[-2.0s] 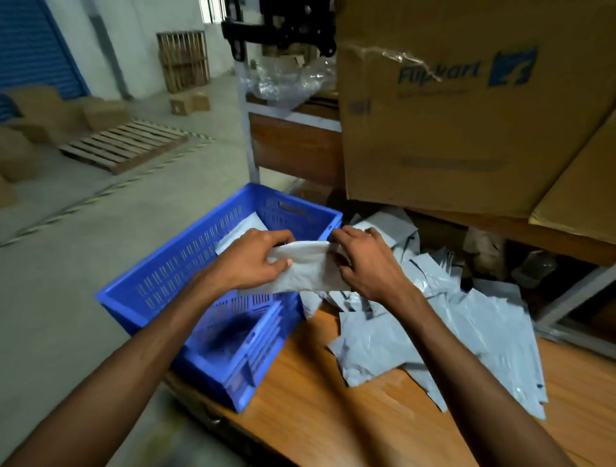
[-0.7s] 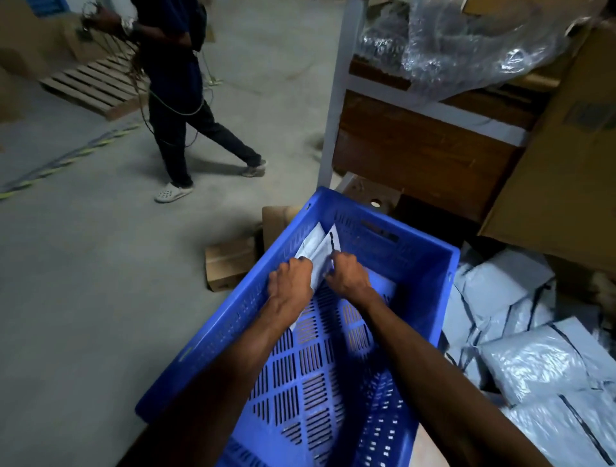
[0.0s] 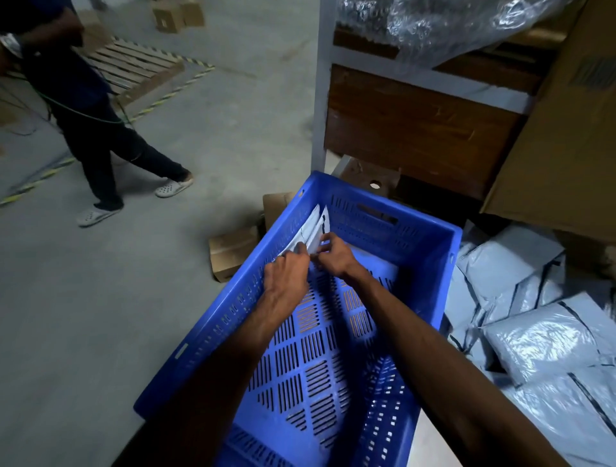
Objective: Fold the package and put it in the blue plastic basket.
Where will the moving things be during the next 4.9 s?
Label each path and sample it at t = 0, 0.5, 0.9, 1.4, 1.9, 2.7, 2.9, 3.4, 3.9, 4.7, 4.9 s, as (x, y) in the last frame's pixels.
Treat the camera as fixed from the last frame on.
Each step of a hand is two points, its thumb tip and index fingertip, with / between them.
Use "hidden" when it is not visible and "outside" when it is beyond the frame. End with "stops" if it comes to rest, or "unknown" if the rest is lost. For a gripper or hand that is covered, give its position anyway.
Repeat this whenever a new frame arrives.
grey plastic mailer package: (312, 246) (305, 243) (305, 240) (296, 253) stops
grey plastic mailer package: (481, 420) (481, 420) (481, 420) (481, 420) (485, 416) outside outside stops
left hand: (295, 273)/(297, 244) (296, 264)/(301, 253) (307, 264)/(309, 248) (384, 281)/(387, 254) (517, 411)/(511, 380) outside outside outside outside outside outside
right hand: (312, 259)/(319, 244) (313, 253)/(319, 240) (330, 254)/(335, 237) (431, 290)/(437, 262) (576, 423)/(576, 400) outside outside outside outside outside outside

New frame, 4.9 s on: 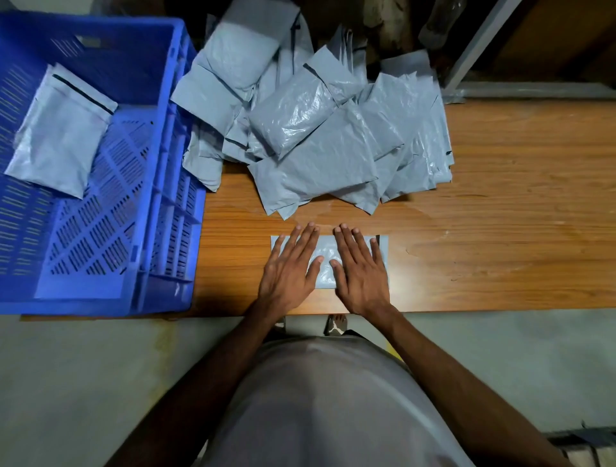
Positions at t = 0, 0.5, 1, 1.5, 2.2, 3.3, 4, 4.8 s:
grey plastic mailer package: (327, 260) (335, 262) (337, 260) (334, 261) (324, 244) (322, 247) (322, 250) (330, 249)
left hand: (318, 257)/(313, 228) (334, 260)/(329, 230) (334, 260)/(329, 229) (334, 259)/(328, 228) (292, 252)/(300, 236) (311, 251)/(307, 222) (311, 252)/(306, 224) (326, 249)/(322, 220)
right hand: (339, 260)/(343, 231) (354, 261)/(358, 233) (354, 260)/(358, 231) (353, 260)/(356, 231) (361, 257)/(356, 235) (333, 249)/(335, 219) (336, 248)/(338, 220) (348, 250)/(352, 221)

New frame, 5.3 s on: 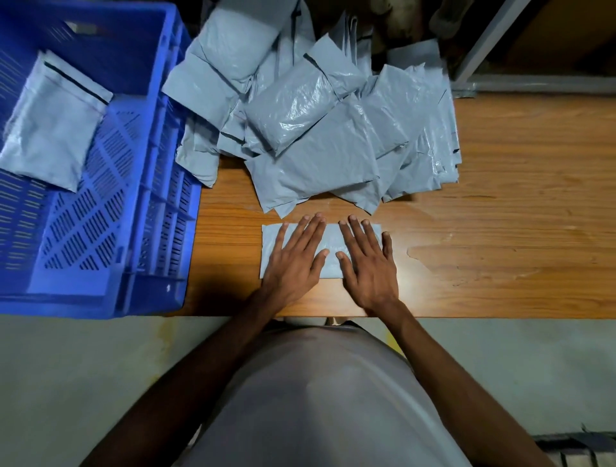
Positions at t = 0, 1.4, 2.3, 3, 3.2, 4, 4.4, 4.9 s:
grey plastic mailer package: (325, 249) (319, 247) (280, 164) (94, 131) (94, 144) (82, 112) (77, 107) (66, 101)
left hand: (323, 250)/(319, 219) (307, 250)/(300, 218) (247, 163)/(247, 145) (11, 129)/(8, 108) (25, 149)/(26, 139) (18, 134)/(15, 115) (28, 134)/(18, 103) (41, 127)/(26, 97)
right hand: (345, 252)/(348, 223) (326, 252)/(330, 220) (309, 156)/(294, 135) (84, 86)/(58, 74) (84, 103)/(65, 99) (80, 117)/(86, 94) (77, 118)/(79, 93) (68, 93)/(67, 72)

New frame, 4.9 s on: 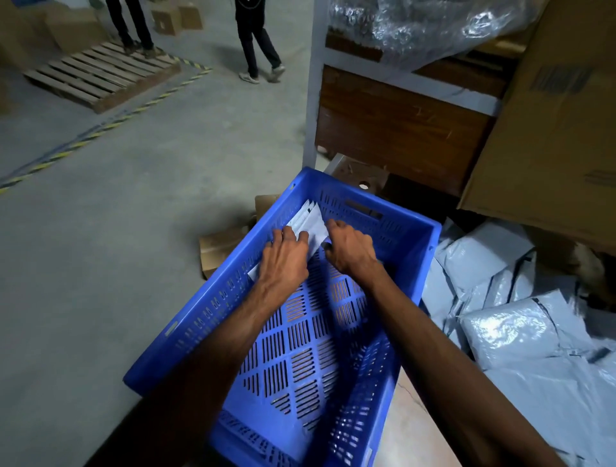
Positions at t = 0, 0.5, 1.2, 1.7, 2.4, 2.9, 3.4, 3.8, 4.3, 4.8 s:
grey plastic mailer package: (306, 236) (290, 249) stops
glossy grey plastic mailer package: (522, 329) (522, 329) (526, 331) (532, 403) outside outside outside outside outside outside
left hand: (298, 260)/(300, 237) (394, 266)/(394, 240) (506, 371)/(489, 313) (522, 451)/(489, 383) outside/(499, 461) outside/(507, 465) outside/(506, 457) outside/(506, 460) outside outside
right hand: (325, 242)/(330, 227) (447, 275)/(446, 259) (566, 405)/(560, 374) outside/(593, 433) outside outside outside outside outside outside

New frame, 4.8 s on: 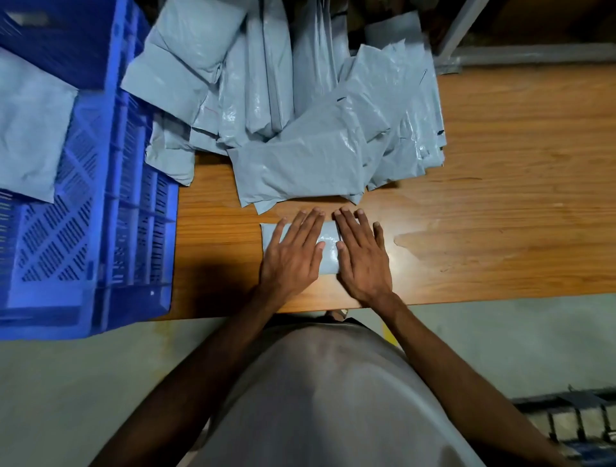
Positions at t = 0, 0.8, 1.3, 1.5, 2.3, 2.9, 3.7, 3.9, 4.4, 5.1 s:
left hand: (320, 241)/(317, 213) (316, 240)/(319, 211) (296, 274)/(305, 253) (299, 270)/(302, 253) (307, 241)/(303, 213) (308, 241)/(303, 213) (308, 238)/(307, 208) (308, 237)/(308, 207) (317, 239)/(314, 211) (325, 241)/(322, 208)
right hand: (346, 241)/(344, 213) (341, 241)/(343, 221) (355, 278)/(347, 246) (349, 273)/(345, 249) (334, 241)/(333, 214) (333, 242)/(332, 216) (346, 234)/(341, 209) (345, 233)/(340, 209) (351, 238)/(348, 211) (352, 239)/(350, 212)

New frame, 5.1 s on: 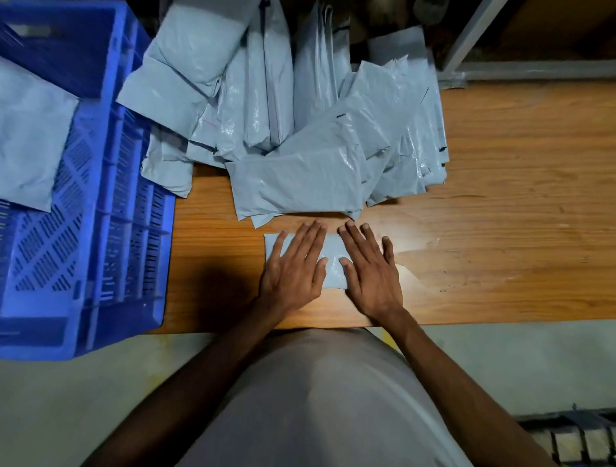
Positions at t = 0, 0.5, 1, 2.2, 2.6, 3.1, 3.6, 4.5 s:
glossy grey plastic mailer package: (327, 259) (327, 259) (316, 268) (317, 266) (317, 266) (326, 268) (328, 265) (331, 266)
left hand: (321, 258)/(319, 224) (323, 258)/(321, 226) (281, 302)/(290, 262) (305, 264)/(301, 234) (305, 263)/(301, 234) (311, 262)/(306, 232) (323, 261)/(320, 231) (321, 259)/(318, 229)
right hand: (349, 257)/(348, 228) (349, 256)/(346, 228) (359, 301)/(352, 251) (331, 263)/(332, 234) (331, 262)/(331, 233) (346, 267)/(347, 237) (349, 265)/(350, 235) (355, 264)/(356, 235)

